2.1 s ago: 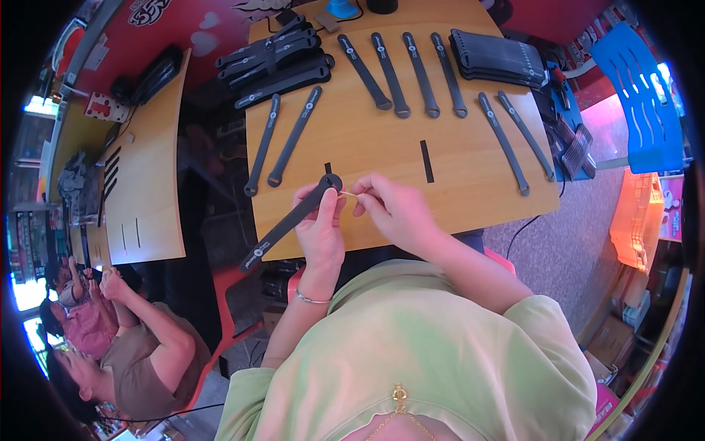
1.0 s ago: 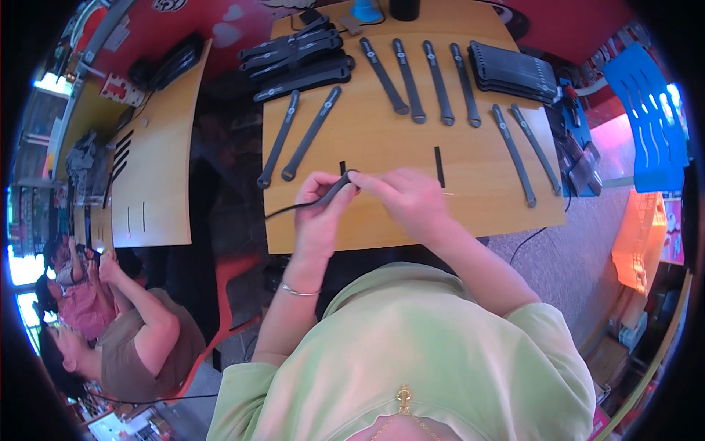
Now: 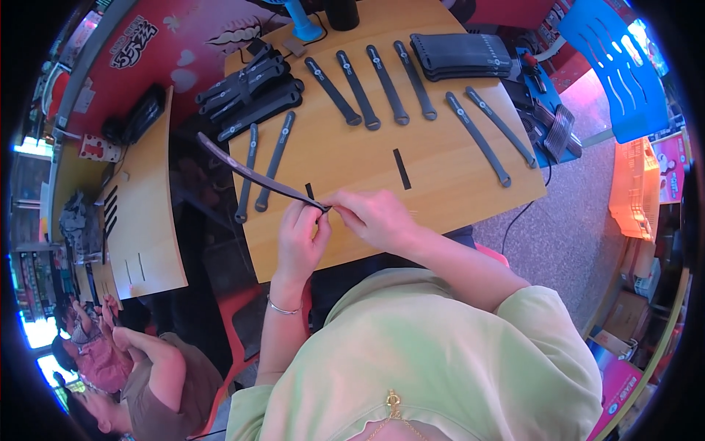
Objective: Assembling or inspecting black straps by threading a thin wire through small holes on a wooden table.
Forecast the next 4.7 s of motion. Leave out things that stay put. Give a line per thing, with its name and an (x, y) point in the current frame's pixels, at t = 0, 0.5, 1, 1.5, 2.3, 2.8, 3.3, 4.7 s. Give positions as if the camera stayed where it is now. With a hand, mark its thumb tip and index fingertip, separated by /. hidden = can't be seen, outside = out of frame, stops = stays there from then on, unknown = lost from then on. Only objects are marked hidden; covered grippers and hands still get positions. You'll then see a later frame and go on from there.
black strap with white logo: (260, 179) (279, 180) (260, 179) (342, 220) (304, 194) (325, 176) (363, 220) (206, 210)
black strap with white logo: (260, 179) (280, 179) (262, 178) (352, 222) (313, 206) (326, 176) (395, 199) (483, 160)
thin pale wire pick: (410, 212) (347, 200) (338, 209) hidden hidden hidden hidden hidden
left hand: (325, 212)/(323, 209) (312, 217)/(321, 217) (330, 226)/(334, 226) (340, 268)/(339, 271) (340, 228)/(341, 201) (347, 224)/(329, 185) (352, 238)/(348, 207) (224, 222)/(242, 204)
right hand: (343, 207)/(333, 198) (340, 226)/(332, 198) (334, 225)/(326, 212) (367, 171)/(372, 165) (347, 217)/(348, 210) (341, 220)/(341, 207) (433, 161)/(437, 148) (505, 180)/(502, 166)

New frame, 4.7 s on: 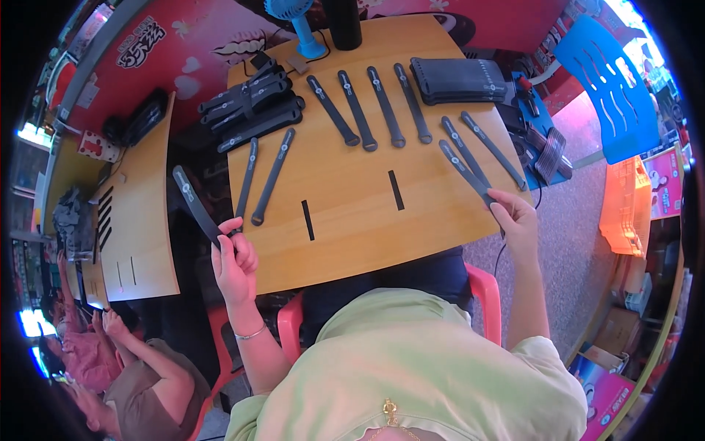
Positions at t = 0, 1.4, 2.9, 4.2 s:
black strap with white logo: (205, 220) (229, 221) (287, 206) (343, 189)
left hand: (222, 233)/(240, 217) (253, 240)/(268, 233) (295, 237)/(312, 232) (306, 200)/(302, 195)
right hand: (496, 202)/(493, 188) (482, 193)/(482, 183) (434, 123)/(432, 122) (402, 169)/(402, 160)

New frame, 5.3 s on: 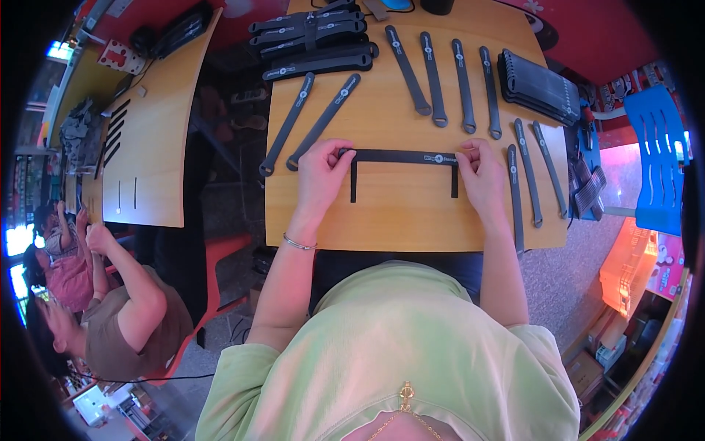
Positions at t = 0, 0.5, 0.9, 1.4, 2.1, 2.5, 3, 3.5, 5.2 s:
black strap with white logo: (515, 196) (515, 196) (515, 196) (513, 198) (467, 194) (403, 179) (404, 169) (402, 164) (400, 162)
left hand: (354, 153)/(350, 144) (354, 153)/(350, 144) (355, 152)/(351, 143) (352, 151)/(343, 136) (443, 232)/(451, 216) (363, 190)/(371, 181) (344, 166)/(350, 156) (344, 156)/(342, 153) (342, 154)/(340, 151)
right hand: (463, 152)/(469, 144) (462, 153)/(468, 146) (462, 154)/(468, 147) (514, 153)/(524, 136) (516, 146)/(510, 136) (477, 171)/(472, 165) (471, 168)/(465, 160) (465, 165)/(467, 154) (463, 164)/(469, 153)

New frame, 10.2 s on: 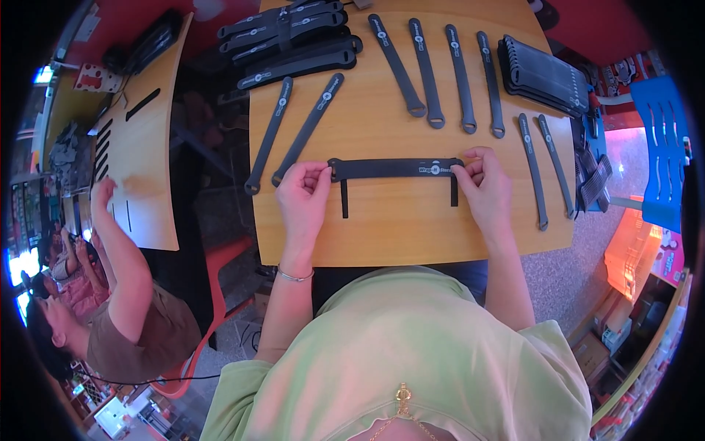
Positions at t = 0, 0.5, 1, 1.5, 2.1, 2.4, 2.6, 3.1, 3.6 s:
black strap with white logo: (534, 172) (534, 172) (534, 172) (534, 172) (534, 172) (534, 172) (534, 172) (532, 167) (528, 193)
left hand: (329, 168)/(328, 165) (330, 169)/(328, 165) (329, 165)/(326, 163) (324, 165)/(320, 159) (346, 176)/(336, 160) (345, 175)/(332, 161) (347, 175)/(335, 160) (337, 176)/(326, 162) (421, 221)/(424, 192)
right hand: (459, 167)/(471, 154) (461, 166)/(477, 150) (469, 161)/(477, 150) (470, 159)/(476, 152) (471, 162)/(477, 156) (469, 161)/(474, 156) (471, 162)/(476, 157) (532, 161)/(545, 149) (533, 171)/(531, 161)

